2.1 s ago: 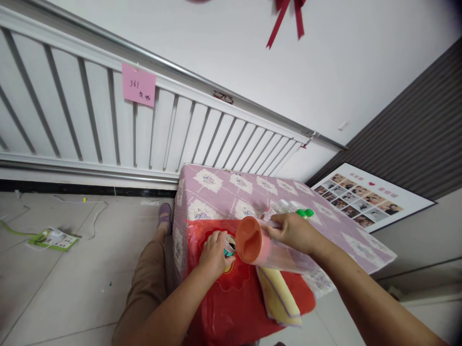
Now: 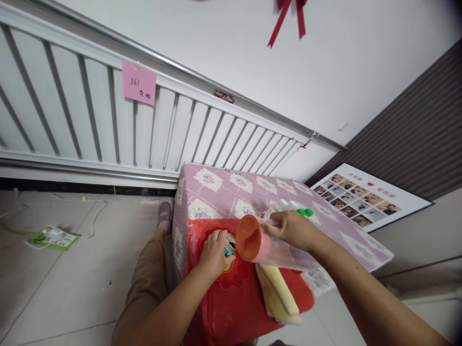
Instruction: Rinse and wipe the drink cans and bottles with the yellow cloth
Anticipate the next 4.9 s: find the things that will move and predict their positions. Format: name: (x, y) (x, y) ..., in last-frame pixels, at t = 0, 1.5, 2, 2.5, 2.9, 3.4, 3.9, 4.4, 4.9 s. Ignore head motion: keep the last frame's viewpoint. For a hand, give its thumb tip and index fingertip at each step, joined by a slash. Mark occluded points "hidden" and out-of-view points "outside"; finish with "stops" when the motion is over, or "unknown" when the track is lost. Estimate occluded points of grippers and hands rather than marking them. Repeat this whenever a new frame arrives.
clear pitcher with orange lid: (269, 247) (272, 246) (279, 227) (262, 218) (253, 213) stops
yellow cloth: (278, 294) (278, 294) (278, 294) (278, 294) (278, 294) (275, 288) (295, 287) (280, 275) (271, 273)
left hand: (232, 257)/(229, 232) (230, 257)/(228, 232) (230, 256)/(228, 233) (228, 256)/(227, 234) (226, 255)/(226, 234) (228, 255)/(228, 235) (227, 257)/(227, 235) (225, 258)/(226, 235) (225, 264)/(224, 238)
right hand: (264, 224)/(280, 231) (272, 221)/(285, 231) (306, 207)/(309, 222) unknown

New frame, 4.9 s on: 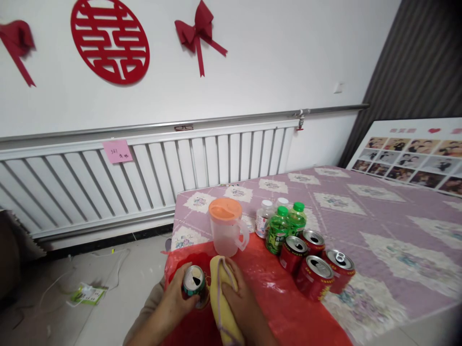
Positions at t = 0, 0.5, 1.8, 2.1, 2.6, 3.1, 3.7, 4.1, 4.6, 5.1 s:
yellow cloth: (224, 300) (217, 298) stops
left hand: (193, 296)/(192, 264) (192, 296)/(194, 267) (193, 291)/(190, 259) (192, 290)/(197, 264) (189, 293)/(199, 259) (191, 288)/(201, 264) (194, 288)/(195, 261) (189, 288)/(202, 265) (195, 285)/(197, 259) (188, 289)/(201, 260)
right hand: (225, 282)/(224, 258) (228, 311)/(208, 291) (208, 300)/(205, 301) stops

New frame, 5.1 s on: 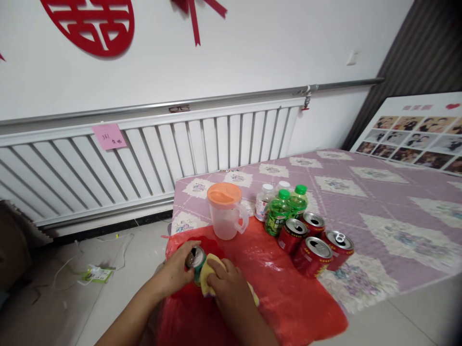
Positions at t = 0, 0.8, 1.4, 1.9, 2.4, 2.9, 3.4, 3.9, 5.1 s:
teal drink can: (196, 263) (196, 262) (196, 261) (195, 261) (195, 261) (198, 263) (197, 264) (216, 260) (283, 254)
yellow cloth: (216, 277) (216, 276) (216, 276) (215, 276) (215, 279) (245, 287) (242, 291) (248, 302) (248, 302)
left hand: (189, 270)/(201, 243) (190, 270)/(203, 242) (192, 267)/(201, 242) (194, 268)/(200, 242) (193, 270)/(201, 242) (192, 270)/(200, 242) (196, 270)/(198, 241) (214, 267)/(218, 235) (289, 263)/(283, 232)
right hand: (208, 282)/(207, 282) (209, 281)/(207, 282) (209, 281)/(207, 283) (209, 281)/(208, 281) (210, 284)/(206, 287) (244, 278)/(237, 268) (239, 293)/(234, 272) (253, 286)/(249, 272) (292, 289)/(283, 279)

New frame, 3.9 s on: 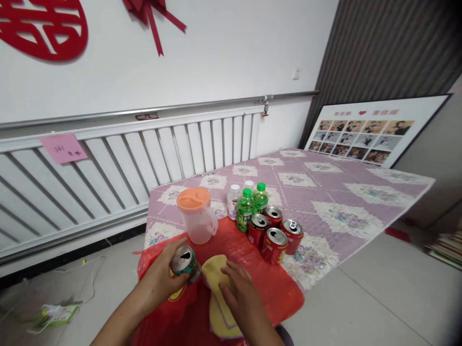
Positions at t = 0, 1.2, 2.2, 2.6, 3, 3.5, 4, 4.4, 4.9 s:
teal drink can: (186, 265) (252, 246) (244, 243) stops
yellow cloth: (220, 296) (220, 296) (216, 290) (216, 286) (228, 282) (193, 303) (193, 303) (232, 304) (229, 318)
left hand: (183, 272)/(187, 239) (255, 253)/(249, 226) (154, 320)/(162, 295) (153, 328)/(161, 308) unknown
right hand: (223, 283)/(220, 270) (257, 277)/(249, 270) (219, 301)/(220, 275) (226, 301)/(222, 275) (244, 301)/(238, 276) (215, 237)/(222, 221) (212, 236)/(218, 221) (220, 281)/(218, 264) (220, 285)/(215, 257)

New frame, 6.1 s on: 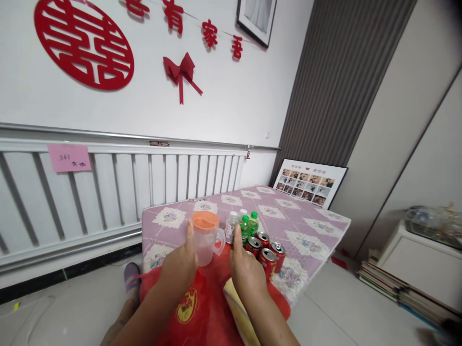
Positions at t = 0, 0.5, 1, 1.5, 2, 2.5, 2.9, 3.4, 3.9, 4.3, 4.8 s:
clear pitcher with orange lid: (204, 237) (204, 237) (204, 237) (203, 226) (189, 271) (187, 282) stops
left hand: (190, 253)/(186, 223) (187, 260)/(187, 231) (164, 298)/(170, 268) outside/(136, 312) (141, 306)/(145, 284) (179, 261)/(186, 247) (191, 265)/(190, 264) (192, 259)/(189, 259) (190, 253)/(188, 253) (189, 256)/(190, 258) (181, 273)/(184, 272)
right hand: (237, 253)/(237, 228) (227, 252)/(230, 227) (217, 232)/(216, 232) (216, 217)/(216, 228) (212, 251)/(212, 267) (205, 273)/(211, 291) (206, 275)/(210, 291) stops

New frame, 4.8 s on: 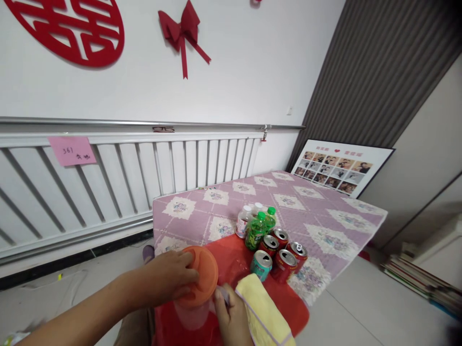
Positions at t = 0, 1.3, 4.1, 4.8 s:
clear pitcher with orange lid: (194, 290) (196, 288) (187, 282) (194, 283)
right hand: (215, 289)/(219, 307) (215, 290)/(218, 309) (188, 276)/(188, 271) (189, 255)/(192, 250)

